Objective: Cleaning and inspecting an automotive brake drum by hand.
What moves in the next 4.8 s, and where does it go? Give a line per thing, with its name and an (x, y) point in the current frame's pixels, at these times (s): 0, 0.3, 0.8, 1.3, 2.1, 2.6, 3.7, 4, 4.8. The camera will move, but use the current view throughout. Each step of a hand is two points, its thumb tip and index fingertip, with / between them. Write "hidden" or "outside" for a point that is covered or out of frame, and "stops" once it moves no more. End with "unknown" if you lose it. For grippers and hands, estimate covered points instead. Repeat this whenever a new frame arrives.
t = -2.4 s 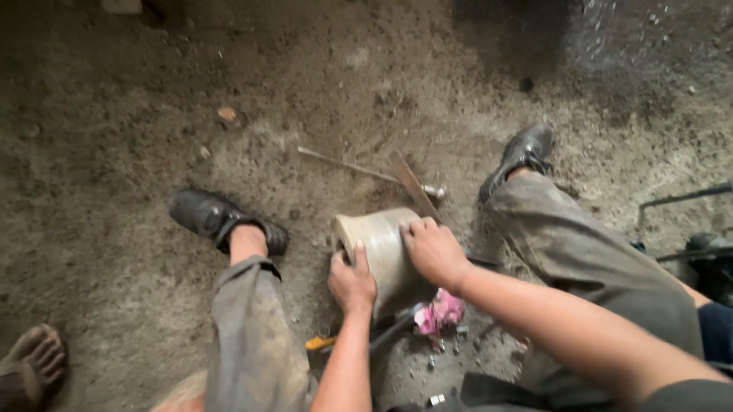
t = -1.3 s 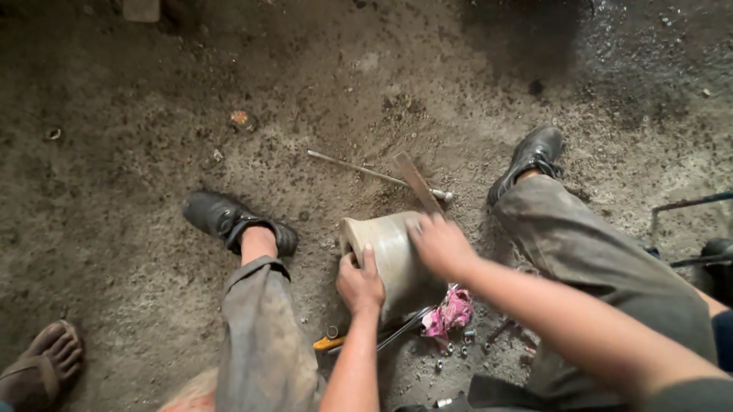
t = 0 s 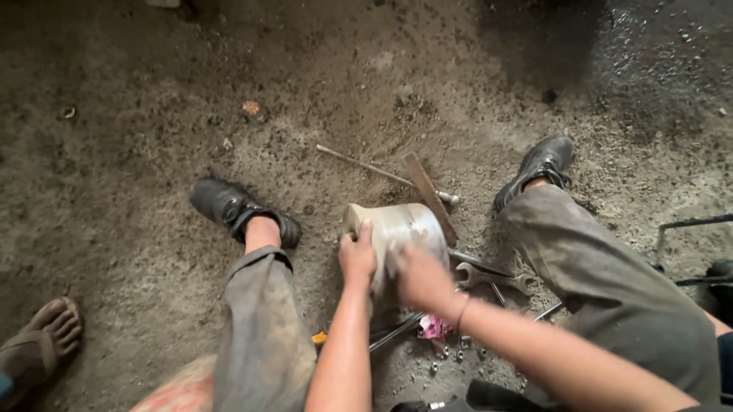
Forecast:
grey metal brake drum: (394, 246) (390, 236) (384, 279) (387, 287) (392, 286) (399, 286) (407, 276) (405, 275) (400, 285)
small piece of sandpaper: (395, 261) (377, 229) (390, 263) (373, 252) (413, 248) (397, 238) (400, 258) (396, 273) (398, 252)
left hand: (367, 222)/(357, 232) (361, 217)/(356, 226) (349, 253)/(366, 259) (348, 262)/(353, 274) (386, 276)/(372, 271) (379, 269)/(370, 270) (375, 267)/(374, 268) stops
right hand: (408, 273)/(398, 244) (388, 243)/(377, 215) (399, 270)/(384, 256) (377, 268)/(368, 252) (414, 259)/(404, 244) (394, 250)/(391, 231) (397, 276)/(396, 246) (395, 293)/(390, 266) (396, 250)/(392, 240)

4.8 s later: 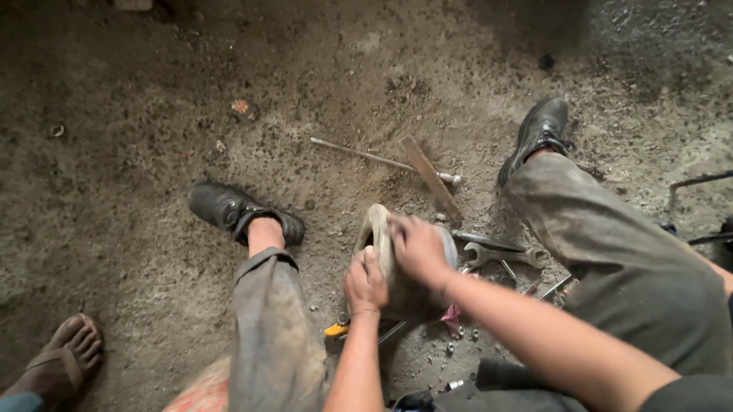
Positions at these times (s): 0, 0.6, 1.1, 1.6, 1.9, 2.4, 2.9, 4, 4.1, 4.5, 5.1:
grey metal brake drum: (401, 265) (400, 268) (401, 263) (403, 264) (404, 262) (403, 261) (406, 263) (407, 257) (405, 248) (409, 237) (409, 234)
small piece of sandpaper: (396, 232) (398, 219) (388, 243) (409, 218) (404, 237) (408, 219) (407, 253) (407, 233) (405, 232) (410, 241) (409, 230)
left hand: (368, 249)/(372, 252) (370, 254)/(373, 254) (371, 252)/(371, 251) (372, 249)/(372, 250) (374, 250)/(373, 250) (374, 247)/(374, 248) (376, 248)/(374, 249) (384, 229)/(380, 234) (386, 211)/(381, 222) (388, 195)/(381, 215) (385, 213)/(383, 218)
right hand: (393, 231)/(389, 221) (385, 223)/(393, 216) (380, 244)/(386, 231) (398, 218)/(408, 215) (398, 232)/(404, 223) (409, 229)/(402, 220) (405, 262)/(396, 235) (405, 244)/(400, 223) (407, 245)/(400, 225) (412, 255)/(403, 230) (411, 244)/(403, 219)

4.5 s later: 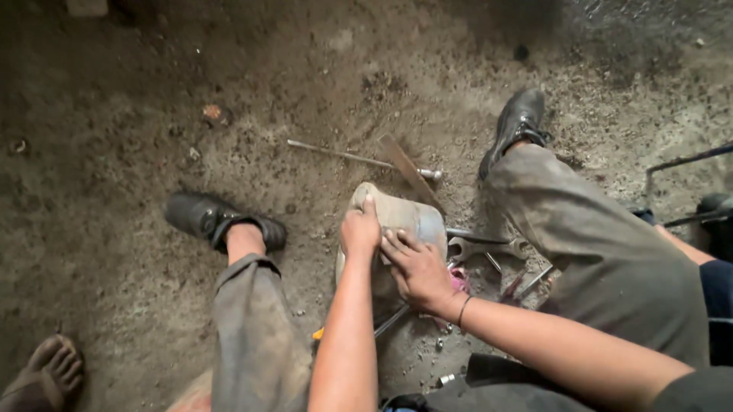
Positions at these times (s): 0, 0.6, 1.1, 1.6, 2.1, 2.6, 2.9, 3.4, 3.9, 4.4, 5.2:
small piece of sandpaper: (392, 243) (390, 231) (383, 188) (382, 189) (380, 189) (379, 189) (385, 192) (396, 197) (400, 215) (405, 225) (401, 209)
left hand: (369, 196)/(363, 217) (366, 215)/(365, 220) (363, 216)/(365, 218) (345, 213)/(358, 211) (338, 215)/(345, 208) (344, 212)/(346, 209) (348, 216)/(346, 213) (360, 211)/(353, 213) (364, 209)/(357, 215) stops
right hand: (394, 256)/(384, 232) (393, 245)/(384, 220) (382, 204)/(378, 186) (382, 241)/(373, 218) (381, 232)/(372, 209) (377, 203)/(371, 191) (386, 212)/(379, 198) (396, 208)/(391, 194) (400, 220)/(395, 205) (406, 235)/(400, 210) (400, 219)/(398, 200)

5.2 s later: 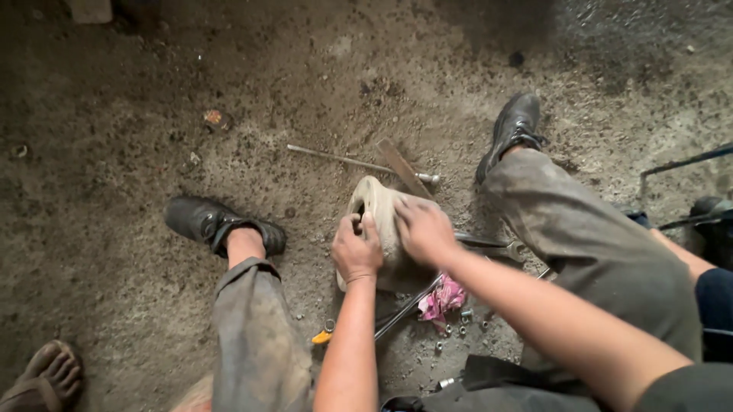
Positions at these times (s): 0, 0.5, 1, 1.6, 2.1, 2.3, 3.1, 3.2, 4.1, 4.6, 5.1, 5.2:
grey metal brake drum: (389, 237) (393, 240) (393, 237) (395, 248) (392, 249) (392, 249) (393, 251) (393, 247) (394, 247) (391, 252) stops
small piece of sandpaper: (401, 213) (399, 209) (400, 227) (392, 205) (387, 221) (388, 219) (383, 214) (384, 231) (388, 227) (383, 214) (391, 226) (387, 217)
left hand: (369, 214)/(359, 220) (368, 215)/(359, 220) (369, 218)/(361, 221) (367, 241)/(364, 239) (362, 247)/(358, 252) stops
right hand: (400, 223)/(398, 204) (398, 219)/(395, 205) (396, 241)/(390, 219) (391, 210)/(386, 202) (385, 225)/(380, 213) (383, 225)/(381, 208) (382, 224)/(378, 209) (384, 238)/(379, 223) (385, 232)/(382, 216) (382, 225)/(374, 211) (386, 233)/(379, 214) (382, 220)/(376, 204)

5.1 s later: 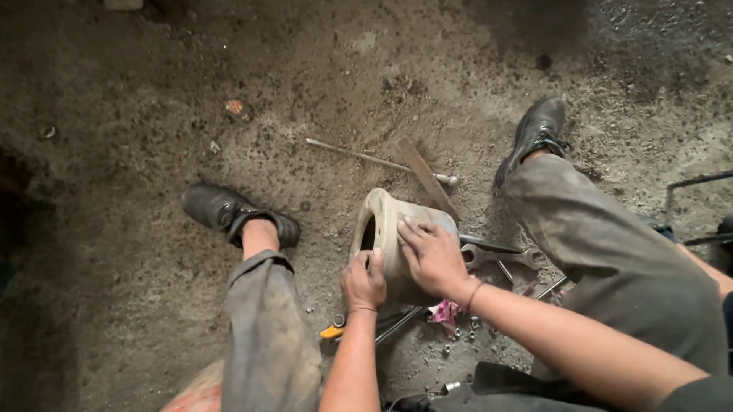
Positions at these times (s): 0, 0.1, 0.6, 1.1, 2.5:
small piece of sandpaper: (408, 227) (404, 217) (403, 213) (403, 230) (394, 236)
right hand: (402, 234)/(397, 214) (399, 220)/(394, 204) (401, 222)/(396, 211) (397, 245)/(394, 225) (393, 261)/(382, 240)

